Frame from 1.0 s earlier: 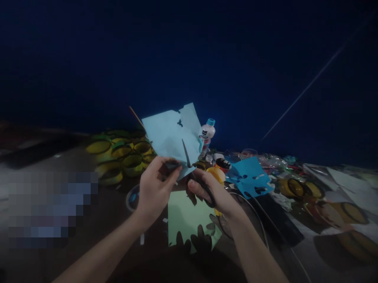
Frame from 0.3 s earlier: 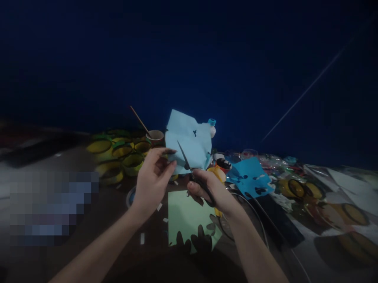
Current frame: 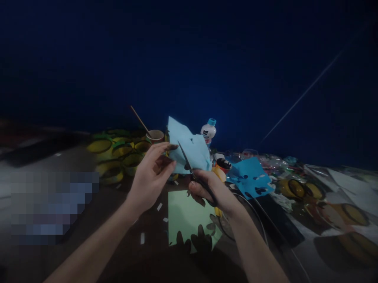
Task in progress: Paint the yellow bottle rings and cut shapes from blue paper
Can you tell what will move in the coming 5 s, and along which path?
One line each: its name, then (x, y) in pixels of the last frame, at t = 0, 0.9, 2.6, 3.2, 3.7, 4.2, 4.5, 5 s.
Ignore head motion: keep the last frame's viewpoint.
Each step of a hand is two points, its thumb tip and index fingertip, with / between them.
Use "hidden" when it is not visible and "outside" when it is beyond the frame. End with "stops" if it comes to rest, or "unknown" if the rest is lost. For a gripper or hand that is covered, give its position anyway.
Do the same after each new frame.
light blue paper sheet: (188, 148) (200, 148) (189, 201) (188, 207) (202, 166) (182, 162) (173, 170) (174, 197)
black-handled scissors: (193, 173) (192, 185) hidden (210, 219) (195, 181) (191, 186) (199, 194) (196, 191)
left hand: (175, 161)/(177, 146) (175, 175)/(180, 149) (159, 212)/(186, 190) (161, 215)/(187, 196) (171, 152)/(173, 152) (161, 152)/(161, 159) (166, 158)/(163, 163) (174, 164)/(169, 171)
right hand: (187, 183)/(189, 189) (187, 198)/(195, 202) (200, 226)/(188, 223) (202, 245)/(194, 235) (191, 193)/(188, 191) (188, 196)/(192, 206) (204, 200)/(195, 216) (196, 201)/(192, 213)

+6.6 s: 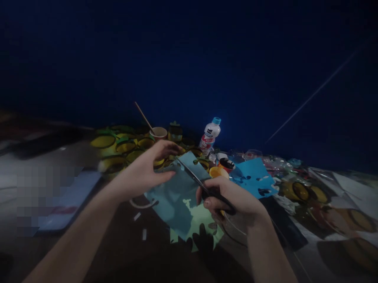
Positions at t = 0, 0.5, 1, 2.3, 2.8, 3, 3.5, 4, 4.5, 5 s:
light blue paper sheet: (176, 193) (180, 175) (181, 178) (179, 180) (179, 180) (179, 180) (178, 181) (177, 182) stops
left hand: (177, 170)/(179, 149) (187, 162)/(189, 168) (184, 160)/(185, 169) (184, 164)/(185, 171) (182, 162)/(183, 169) (182, 162)/(183, 169) (183, 164)/(183, 169) (181, 166)/(179, 173) stops
right hand: (198, 204)/(198, 205) (198, 201)/(199, 199) (192, 206)/(194, 200) (191, 207)/(194, 200) (191, 205)/(197, 200) (191, 206)/(196, 200) (192, 207)/(198, 202) (193, 206)/(198, 203) (195, 204)/(203, 205) (197, 207)/(209, 206)

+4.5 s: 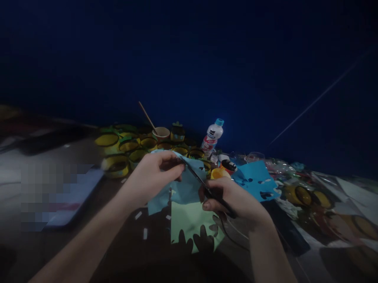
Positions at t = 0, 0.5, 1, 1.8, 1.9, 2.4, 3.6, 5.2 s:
light blue paper sheet: (180, 183) (180, 185) (182, 189) (184, 190) (184, 192) (190, 202) stops
black-handled scissors: (206, 187) (209, 188) (214, 190) (213, 189) (215, 189) (215, 196) stops
left hand: (186, 166)/(183, 174) (186, 165)/(184, 175) (191, 168)/(187, 177) (191, 168)/(187, 178) (192, 167)/(188, 176) (150, 185)/(149, 188) (154, 187)/(154, 188) (159, 182)/(152, 185)
right hand: (198, 205)/(206, 206) (200, 208)/(211, 207) (207, 209)/(216, 209) (207, 208)/(217, 209) (209, 207)/(217, 208) (203, 203)/(219, 207) (206, 198)/(220, 203) (205, 200)/(217, 204)

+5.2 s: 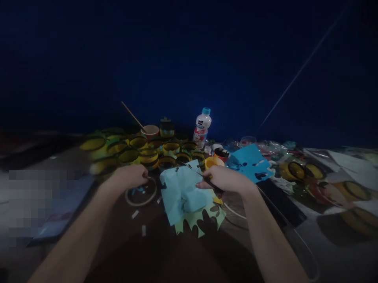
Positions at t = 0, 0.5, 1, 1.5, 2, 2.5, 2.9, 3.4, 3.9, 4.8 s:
light blue paper sheet: (184, 193) (185, 193) (192, 204) (194, 203) (166, 130) (169, 127) (159, 131) (154, 135) (158, 123) hidden
black-handled scissors: (207, 180) (207, 179) (207, 177) (206, 169) (191, 169) (177, 155) (181, 153) (182, 155) stops
left hand: (151, 178)/(144, 183) (172, 174)/(160, 178) (175, 183)/(172, 179) (175, 187)/(182, 181) (156, 142)/(156, 136) (162, 144)/(160, 137) (171, 151)/(172, 152) (172, 157)/(170, 156) (172, 151)/(167, 152) unknown
right hand: (196, 187)/(210, 190) (195, 187)/(209, 190) (196, 185)/(208, 189) (194, 173)/(199, 179) (187, 182)/(194, 188) (171, 166)/(176, 174) (174, 166)/(171, 172) (176, 165)/(171, 172) (177, 165)/(179, 175) (174, 166)/(177, 175)

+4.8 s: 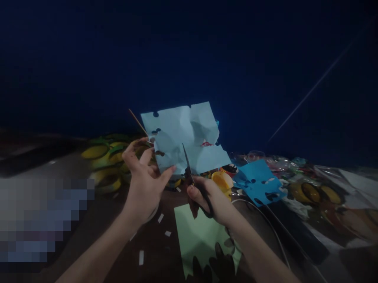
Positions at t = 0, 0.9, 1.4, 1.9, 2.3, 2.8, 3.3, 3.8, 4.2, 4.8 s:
light blue paper sheet: hidden (186, 148) (186, 146) (187, 149) (194, 156) (192, 156) (194, 158) (197, 166) (197, 173) (201, 161)
black-handled scissors: (191, 175) (193, 186) (191, 188) (194, 189) (192, 194) (191, 191) (191, 191) (191, 202) (192, 211) (200, 181)
right hand: (185, 187)/(186, 196) (186, 196)/(190, 204) (189, 195)/(187, 211) (194, 196)/(197, 222) (190, 204)/(189, 218) (187, 206)/(189, 219) (188, 205)/(190, 216) (188, 217)/(195, 227) (189, 231)/(190, 235) (192, 193)/(191, 201)

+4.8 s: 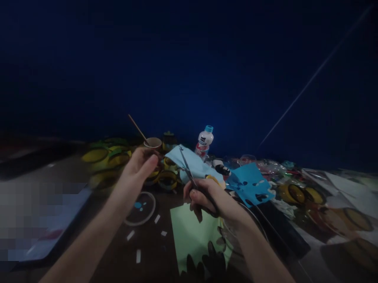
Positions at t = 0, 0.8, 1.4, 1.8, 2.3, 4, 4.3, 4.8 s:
light blue paper sheet: (195, 165) (194, 164) (189, 169) (188, 170) (184, 176) (176, 178) (183, 167) (185, 165)
black-handled scissors: (194, 183) (190, 197) (188, 193) (188, 194) (184, 197) (185, 194) (185, 186) (179, 191)
left hand: (157, 154)/(162, 150) (174, 177)/(175, 184) (172, 172)/(170, 184) (171, 173)/(170, 175) (165, 170)/(167, 171) unknown
right hand: (186, 193)/(185, 201) (182, 211)/(185, 220) (181, 210)/(186, 215) (180, 210)/(185, 215) (179, 213)/(186, 219) (178, 212)/(187, 217) (176, 202)/(182, 203) (175, 201)/(174, 218)

